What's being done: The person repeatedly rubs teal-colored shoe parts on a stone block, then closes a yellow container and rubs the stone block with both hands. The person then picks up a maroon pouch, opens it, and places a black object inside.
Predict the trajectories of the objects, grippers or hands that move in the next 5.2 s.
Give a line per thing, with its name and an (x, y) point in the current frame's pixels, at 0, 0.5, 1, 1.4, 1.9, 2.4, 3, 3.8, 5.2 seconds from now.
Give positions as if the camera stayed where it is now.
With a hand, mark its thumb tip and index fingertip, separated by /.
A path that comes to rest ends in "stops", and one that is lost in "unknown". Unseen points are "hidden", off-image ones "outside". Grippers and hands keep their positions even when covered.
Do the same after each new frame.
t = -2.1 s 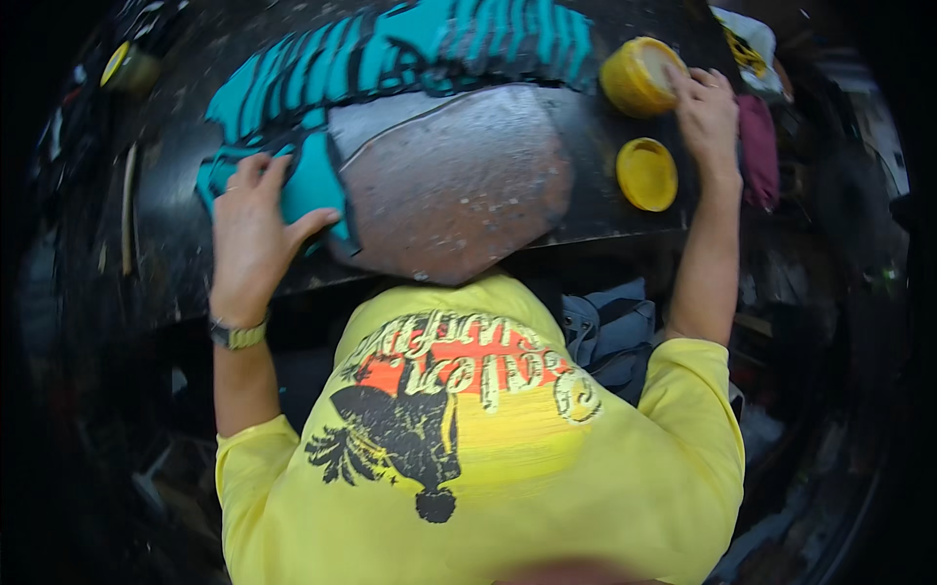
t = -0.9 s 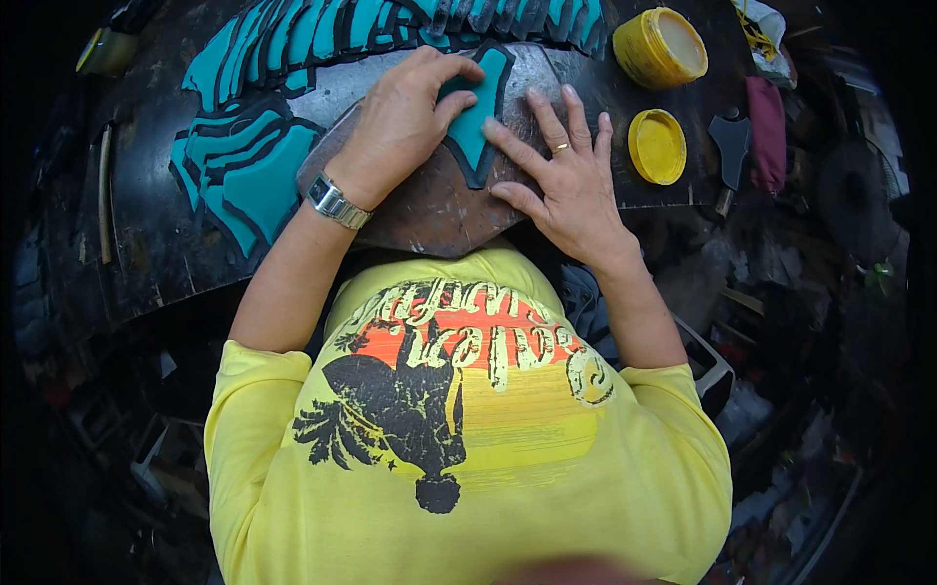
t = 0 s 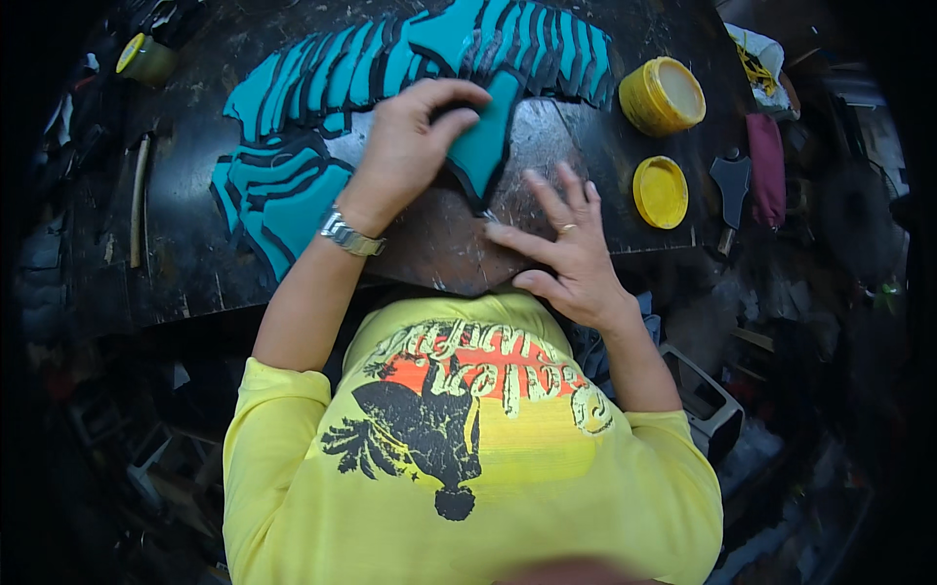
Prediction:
teal shoe part with black edging: (485, 136) (429, 38) (424, 45) (424, 45) (424, 45) (424, 45) (424, 45) hidden hidden
teal shoe part with black edging: (300, 211) (300, 211) (326, 196) (297, 209) (472, 181) (482, 175) (483, 171) (416, 29) hidden
left hand: (470, 112)/(480, 95) (418, 13)/outside (324, 223)/(298, 173) (318, 203)/(302, 175) (477, 139)/(488, 122) (484, 160)/(494, 127) (480, 160)/(494, 132) (401, 17)/outside (292, 173)/(286, 160)
right hand: (510, 280)/(497, 232) (592, 201)/(589, 155) (685, 98)/(690, 86) (687, 120)/(708, 106) (588, 192)/(564, 157) (508, 242)/(498, 197) (511, 252)/(499, 199) (630, 176)/(625, 144) (610, 198)/(609, 171)

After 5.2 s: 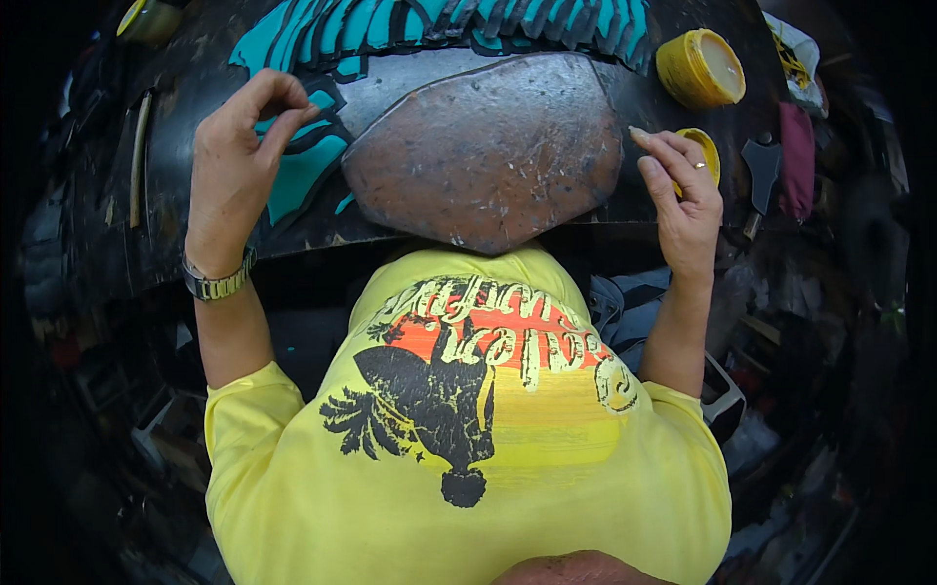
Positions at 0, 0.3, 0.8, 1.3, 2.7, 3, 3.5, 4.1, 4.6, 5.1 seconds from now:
teal shoe part with black edging: (299, 174) (299, 174) (292, 168) (293, 154) (510, 120) (510, 114) outside outside stops
left hand: (300, 117)/(293, 103) (307, 199)/(311, 137) (308, 189)/(302, 136) (297, 173)/(290, 143) (501, 108)/(519, 78) (502, 110)/(521, 82) outside (312, 156)/(304, 110) (292, 199)/(290, 138) (289, 190)/(285, 151)
right hand: (644, 165)/(645, 136) (631, 170)/(629, 140) (616, 169)/(614, 137) (623, 165)/(623, 136) (514, 242)/(500, 190) (516, 210)/(512, 152) (610, 188)/(612, 128) (750, 83)/(744, 69) (725, 86)/(747, 80) (643, 153)/(649, 136)

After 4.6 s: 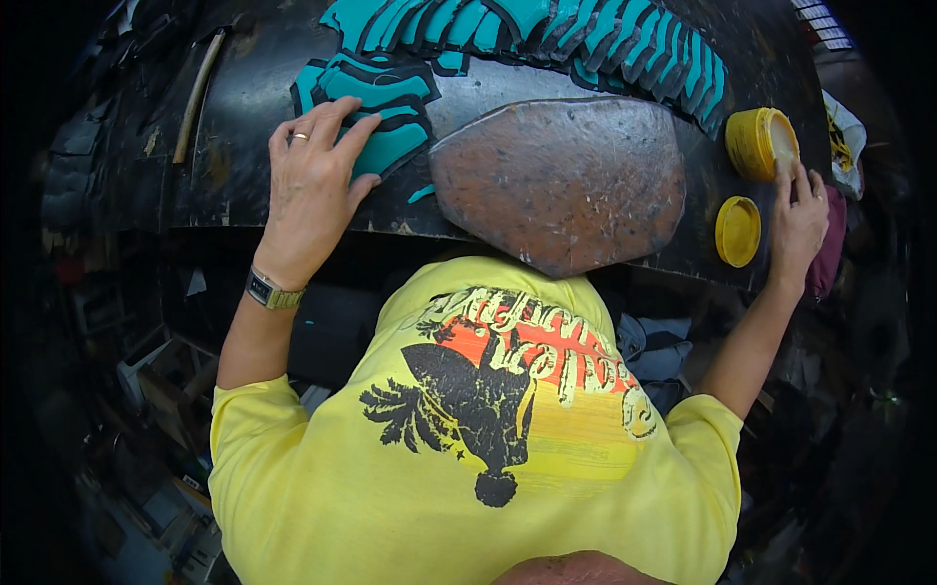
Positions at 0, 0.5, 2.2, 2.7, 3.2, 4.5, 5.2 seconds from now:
teal shoe part with black edging: (385, 148) (383, 144) (558, 61) outside (496, 5) (496, 5) hidden
teal shoe part with black edging: hidden hidden (336, 140) (336, 140) (368, 151) (580, 137) (583, 146)
left hand: (361, 176)/(377, 114) (361, 166)/(370, 126) (555, 61)/(580, 40) outside (348, 169)/(355, 110) (565, 101)/(594, 51) (585, 111)/(597, 102)
right hand: (780, 164)/(800, 161) (701, 213)/(708, 197) (615, 249)/(612, 205) (673, 210)/(679, 178) (777, 142)/(786, 144) (628, 196)/(642, 146) (591, 238)/(597, 192)

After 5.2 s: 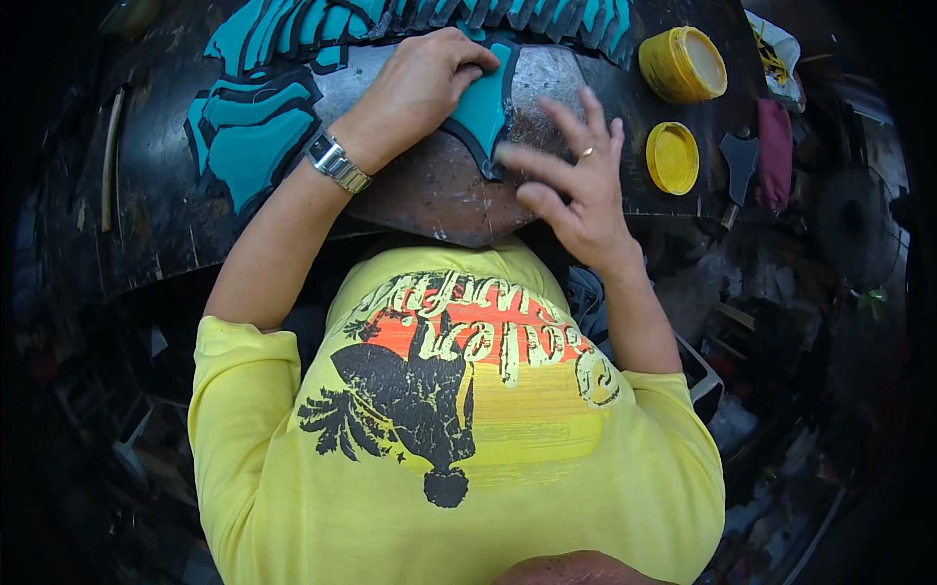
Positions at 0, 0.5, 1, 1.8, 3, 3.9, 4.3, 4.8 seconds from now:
teal shoe part with black edging: (482, 107) (482, 102) outside outside outside outside hidden hidden
teal shoe part with black edging: (255, 152) (255, 152) (255, 152) (258, 152) (472, 92) (489, 86) outside outside
left hand: (478, 71)/(490, 58) (477, 70)/(493, 57) outside (257, 179)/(232, 119) (453, 99)/(455, 56) (470, 100)/(470, 55) outside (433, 72)/(421, 27)
right hand: (510, 198)/(507, 149) (510, 213)/(492, 165) (555, 163)/(562, 106) (712, 49)/(720, 40) (492, 221)/(477, 162) (604, 149)/(611, 81) (710, 113)/(715, 79) (703, 60)/(709, 61)

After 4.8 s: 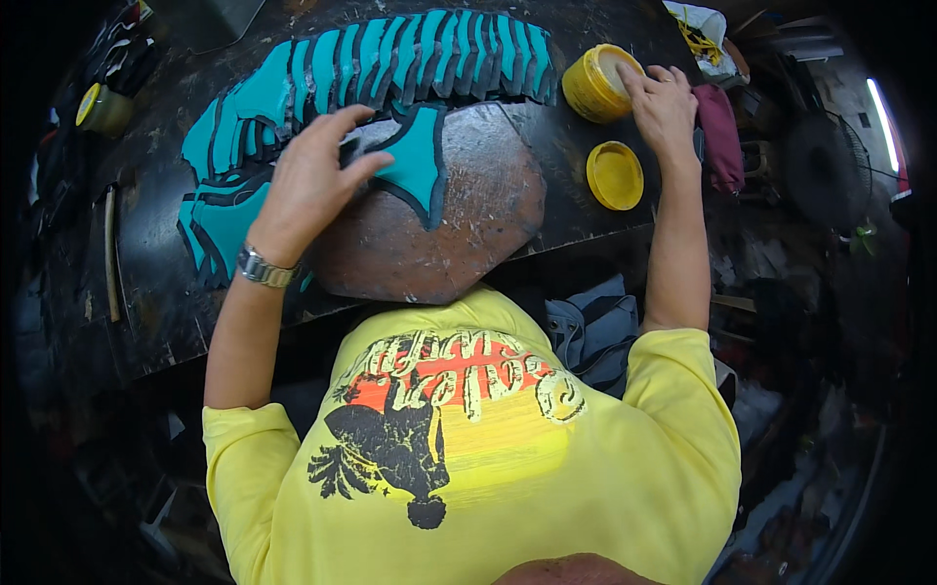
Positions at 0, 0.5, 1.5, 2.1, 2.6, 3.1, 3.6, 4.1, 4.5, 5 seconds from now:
teal shoe part with black edging: (411, 161) (430, 162) (434, 156) (249, 95) (246, 107) (246, 107) (246, 107) (246, 107) (246, 107) hidden
teal shoe part with black edging: (231, 222) (231, 222) (231, 222) (231, 222) (241, 230) (240, 220) (420, 172) (418, 171) (426, 171) (226, 98)
left hand: (379, 154)/(361, 113) (409, 172)/(417, 141) (415, 173)/(420, 146) (229, 98)/(228, 72) (239, 247)/(225, 192) (242, 214)/(226, 190) (413, 175)/(420, 144) (411, 175)/(417, 144) (417, 179)/(424, 152) (214, 86)/(222, 67)
right hand: (624, 71)/(633, 68) (562, 153)/(569, 133) (462, 257)/(442, 211) (539, 188)/(532, 146) (627, 63)/(635, 51) (603, 137)/(617, 129) (460, 225)/(444, 175) (457, 263)/(434, 208) (455, 282)/(433, 235) (507, 218)/(503, 167)

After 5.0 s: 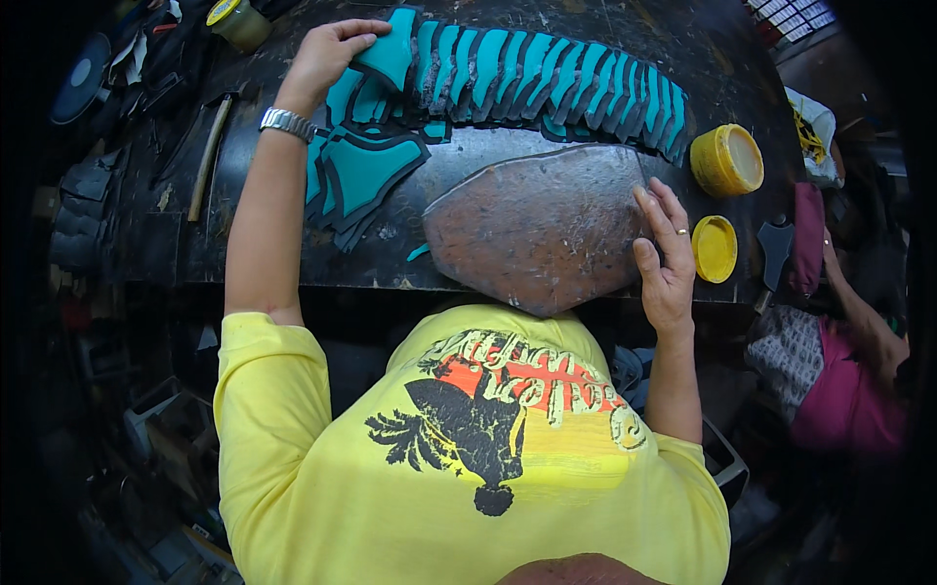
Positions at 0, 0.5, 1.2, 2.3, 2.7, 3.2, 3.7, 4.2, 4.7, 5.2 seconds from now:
teal shoe part with black edging: (366, 170) (375, 172) (366, 173) (550, 182) (551, 182) (460, 64) (385, 62) (377, 63) hidden hidden
teal shoe part with black edging: hidden hidden hidden (363, 155) (363, 155) (363, 155) (363, 155) (367, 155) (461, 98) (560, 170)
left hand: (376, 39)/(386, 27) (355, 181)/(361, 132) (336, 148)/(336, 142) (536, 179)/(548, 152) (538, 180)/(551, 153) (430, 58)/(446, 43) (371, 48)/(370, 29) (342, 182)/(343, 139) (415, 122)/(421, 89) (540, 173)/(560, 145)
right hand: (631, 241)/(636, 193) (767, 169)/(758, 153) (729, 181)/(745, 175) (558, 266)/(554, 209) (566, 246)/(565, 195) (607, 235)/(611, 181) (581, 231)/(601, 175) (650, 189)/(654, 160) (753, 131)/(756, 135) (643, 216)/(639, 198)

